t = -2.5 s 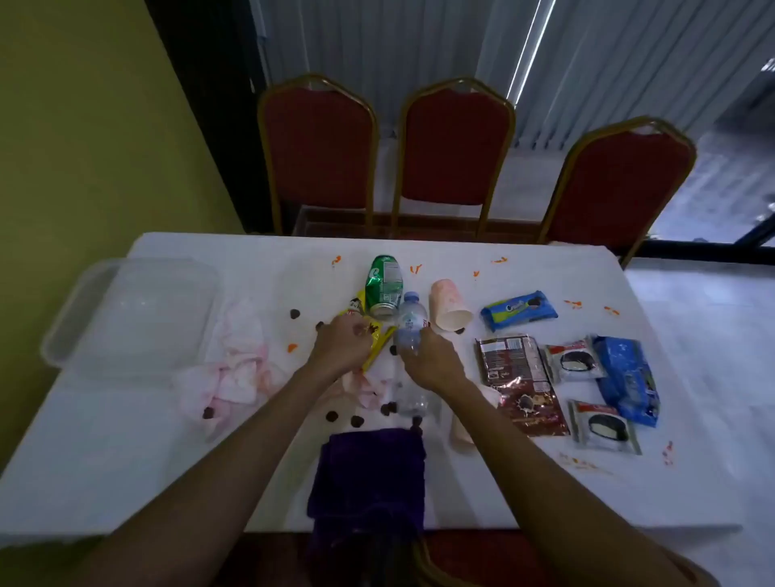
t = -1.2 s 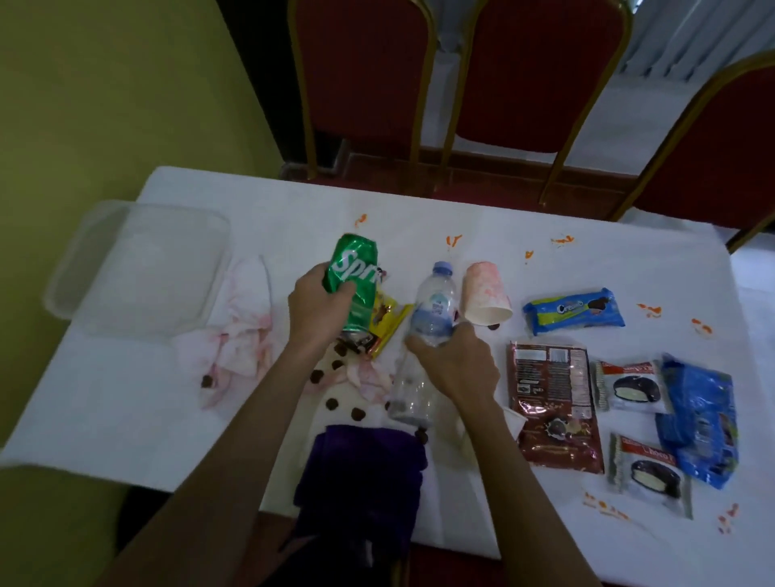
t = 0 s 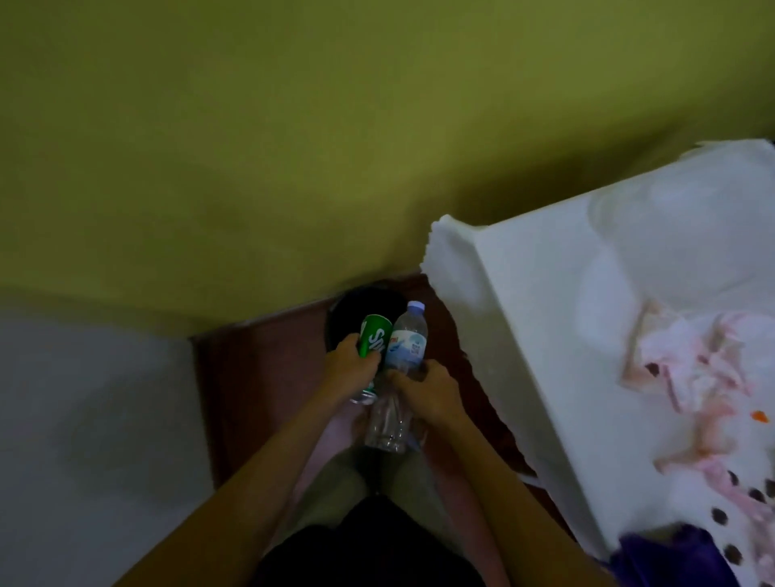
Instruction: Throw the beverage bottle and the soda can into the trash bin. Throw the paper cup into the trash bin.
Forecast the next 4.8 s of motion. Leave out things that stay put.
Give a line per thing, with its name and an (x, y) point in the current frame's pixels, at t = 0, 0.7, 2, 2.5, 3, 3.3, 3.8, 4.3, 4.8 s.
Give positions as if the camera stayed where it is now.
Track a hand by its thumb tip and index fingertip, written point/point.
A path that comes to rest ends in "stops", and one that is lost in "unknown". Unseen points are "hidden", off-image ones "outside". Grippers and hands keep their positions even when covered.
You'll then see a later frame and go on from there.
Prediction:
clear plastic water bottle: (400, 375) (383, 333) hidden hidden hidden hidden hidden hidden hidden
white paper cup: outside outside outside outside outside outside outside outside (737, 513)
left hand: (377, 354)/(370, 343) (368, 341)/(359, 337) (638, 457)/(648, 444) outside outside outside outside outside outside
right hand: (387, 373)/(406, 368) (383, 339)/(394, 338) (653, 489)/(646, 471) outside outside outside outside outside outside

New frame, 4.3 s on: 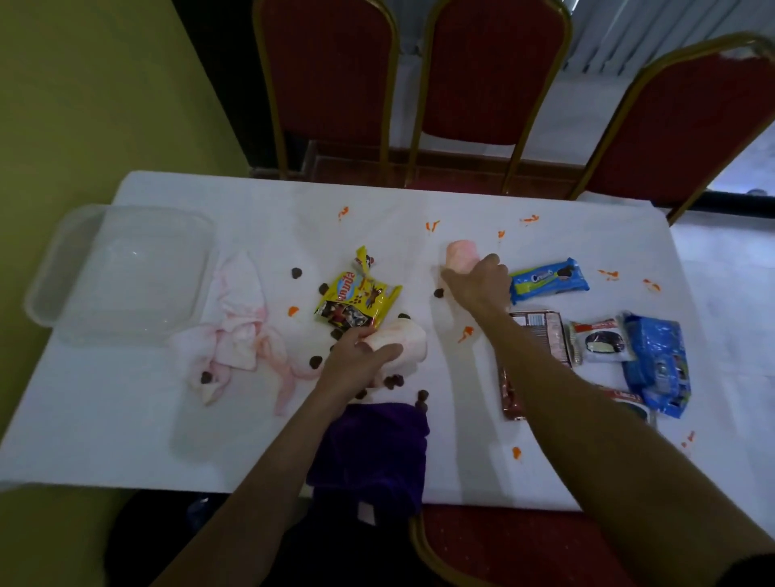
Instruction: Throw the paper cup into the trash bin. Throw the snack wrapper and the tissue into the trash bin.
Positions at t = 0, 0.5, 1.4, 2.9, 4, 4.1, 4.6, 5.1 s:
white paper cup: (397, 345) (333, 376) (64, 565) (160, 519) stops
pink-stained paper cup: (463, 260) (377, 336) (99, 497) (203, 514) (203, 514) (203, 514) (203, 514) hidden
left hand: (397, 345)/(377, 326) (322, 380)/(294, 372) outside outside (224, 464)/(229, 439) (246, 448)/(251, 425) (325, 403)/(328, 388) (329, 358)/(325, 345)
right hand: (442, 269)/(483, 266) (366, 359)/(382, 343) outside/(34, 534) (102, 558)/(104, 535) (262, 457)/(271, 434) (283, 441)/(290, 420) (364, 370)/(362, 357) (361, 313)/(372, 322)

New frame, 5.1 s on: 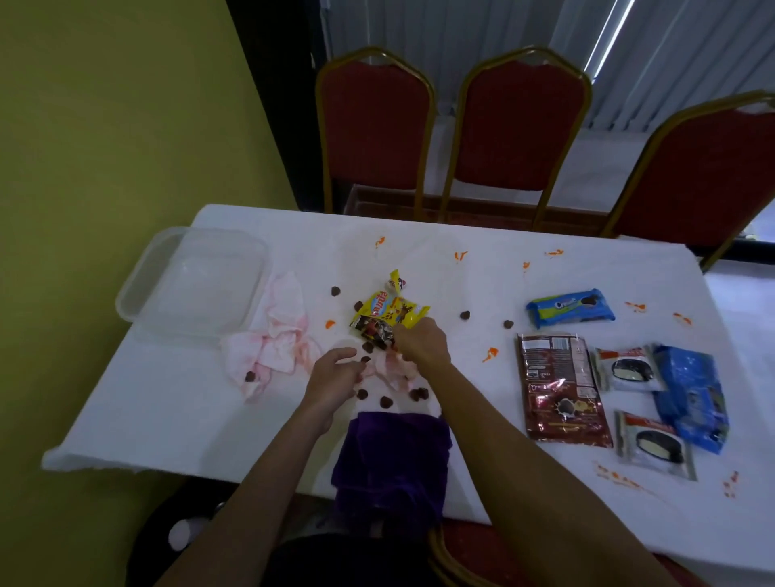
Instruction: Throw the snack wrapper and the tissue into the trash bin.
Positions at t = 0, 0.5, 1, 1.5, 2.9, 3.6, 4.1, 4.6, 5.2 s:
yellow snack wrapper: (387, 315) (384, 309) (426, 301) (454, 324) (380, 256) (275, 315) (262, 373) (255, 367) (292, 319)
pink-stained crumpled tissue: (274, 346) (274, 346) (274, 346) (278, 350) (293, 373) (299, 385) (294, 415) (298, 408) (330, 368)
left hand: (362, 362)/(359, 351) (352, 343)/(352, 335) (395, 358)/(374, 367) (363, 357)/(355, 368) (242, 355)/(232, 355) (231, 379)/(227, 373) (261, 409)/(253, 406) (272, 392)/(269, 379) (261, 358)/(260, 347)
right hand: (393, 324)/(402, 336) (399, 327)/(404, 333) (437, 319)/(431, 332) (467, 343)/(461, 354) (385, 270)/(386, 275) (289, 324)/(297, 323) (284, 366)/(294, 367) (263, 367)/(278, 363) (309, 320)/(311, 322)

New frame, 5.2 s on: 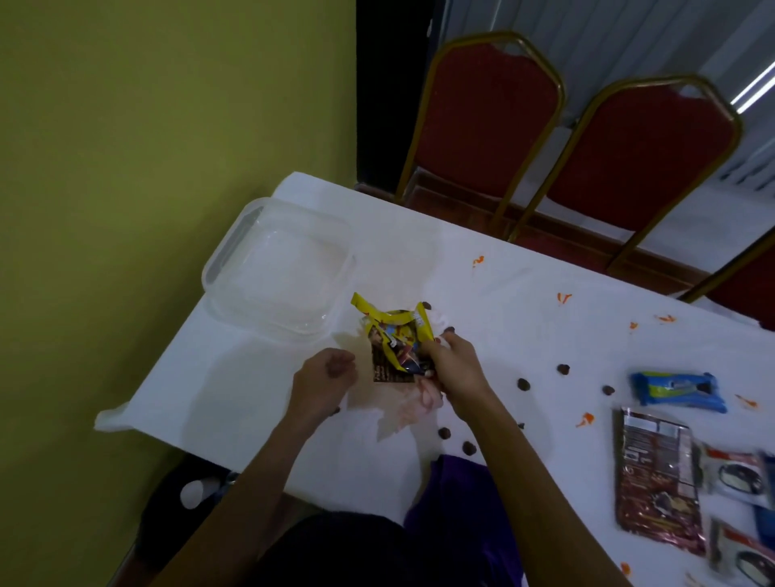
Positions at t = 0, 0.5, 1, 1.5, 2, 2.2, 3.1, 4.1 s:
yellow snack wrapper: (397, 341) (368, 364) (325, 430) (218, 521) outside outside (195, 501) (195, 501)
pink-stained crumpled tissue: (418, 397) (396, 431) (352, 524) outside outside outside (200, 507) (227, 495)
left hand: (355, 375)/(354, 362) (359, 366)/(387, 372) (288, 445)/(335, 443) outside/(202, 556) outside outside (162, 559)/(171, 561) (185, 580)/(199, 545)
right hand: (421, 351)/(425, 355) (400, 371)/(410, 361) (361, 466)/(364, 440) (208, 581)/(211, 550) outside outside (188, 532)/(199, 518) (238, 567)/(233, 555)

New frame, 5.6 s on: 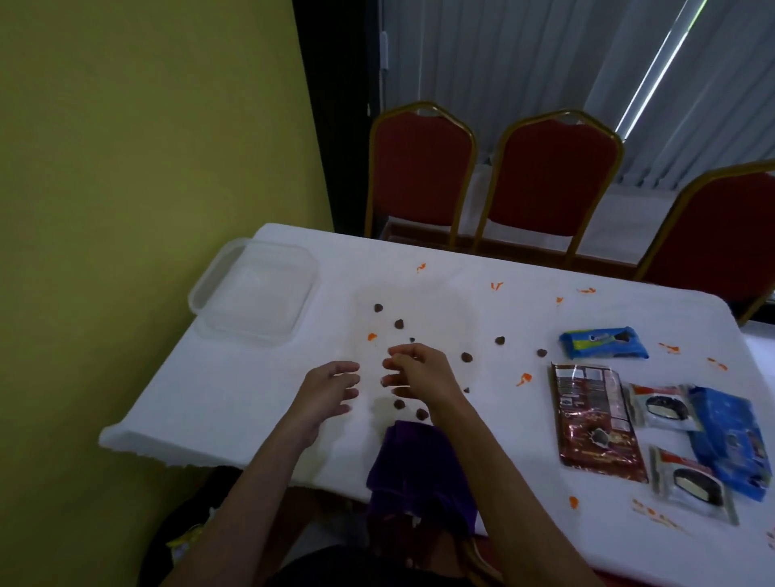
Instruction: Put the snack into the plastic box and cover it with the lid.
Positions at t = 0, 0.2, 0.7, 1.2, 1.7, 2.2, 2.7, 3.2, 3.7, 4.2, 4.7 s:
clear plastic box: (256, 289) (256, 289) (254, 292) (263, 276) (397, 364) (436, 456) stops
brown foil snack pack: (596, 420) (596, 420) (596, 420) (596, 420) (596, 420) (596, 420) (596, 420) (596, 420) (596, 420) (588, 416) (625, 403)
left hand: (354, 375)/(359, 367) (326, 355)/(331, 348) (259, 309)/(257, 330) (258, 318)/(261, 321) (342, 406)/(325, 407) (367, 458)/(349, 462) (370, 455)/(363, 445) (455, 442)/(460, 420) (574, 435)/(584, 425) (573, 454)/(580, 444) (542, 428)/(544, 438)
right hand: (397, 355)/(389, 351) (366, 337)/(359, 334) (343, 318)/(337, 317) (370, 325)/(362, 330) (480, 350)/(456, 366) (481, 434)/(479, 446) (493, 449)/(488, 459) (538, 450)/(545, 438) (614, 437)/(627, 435) (603, 447)/(620, 446) (629, 422)/(639, 434)

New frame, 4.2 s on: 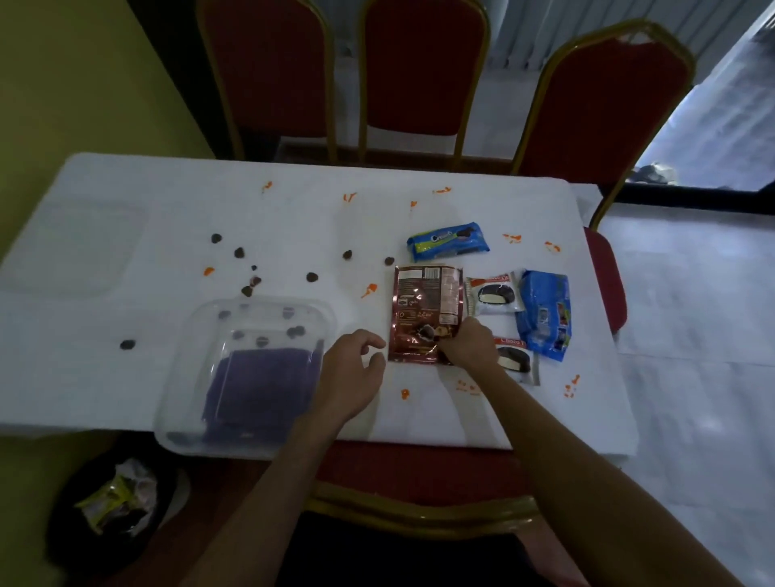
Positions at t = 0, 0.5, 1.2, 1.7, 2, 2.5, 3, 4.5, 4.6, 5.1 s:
brown foil snack pack: (426, 313) (413, 296) (240, 404) (256, 378) (271, 374) (256, 376) stops
Choco Pie packet: (516, 361) (516, 361) (516, 361) (516, 361) (516, 361) (516, 361) (503, 357) (358, 341) (348, 343) (313, 356)
Choco Pie packet: (494, 294) (494, 294) (494, 294) (494, 294) (494, 294) (494, 294) (494, 294) (486, 292) (481, 299) (431, 311)
left hand: (377, 352)/(385, 342) (331, 334)/(337, 343) (191, 349)/(189, 333) (248, 385)/(251, 357) (257, 376)/(253, 343) (345, 330)/(355, 305) (462, 363)/(473, 355) (348, 332)/(344, 327) (336, 333)/(333, 329) (293, 351)/(291, 338)
right hand: (435, 340)/(453, 336) (410, 313)/(416, 324) (241, 381)/(248, 376) (270, 369)/(269, 357) (264, 391)/(274, 372) (368, 351)/(376, 325) (503, 358)/(531, 344) (465, 309)/(506, 280) (463, 307)/(508, 290) (416, 305)/(436, 315)

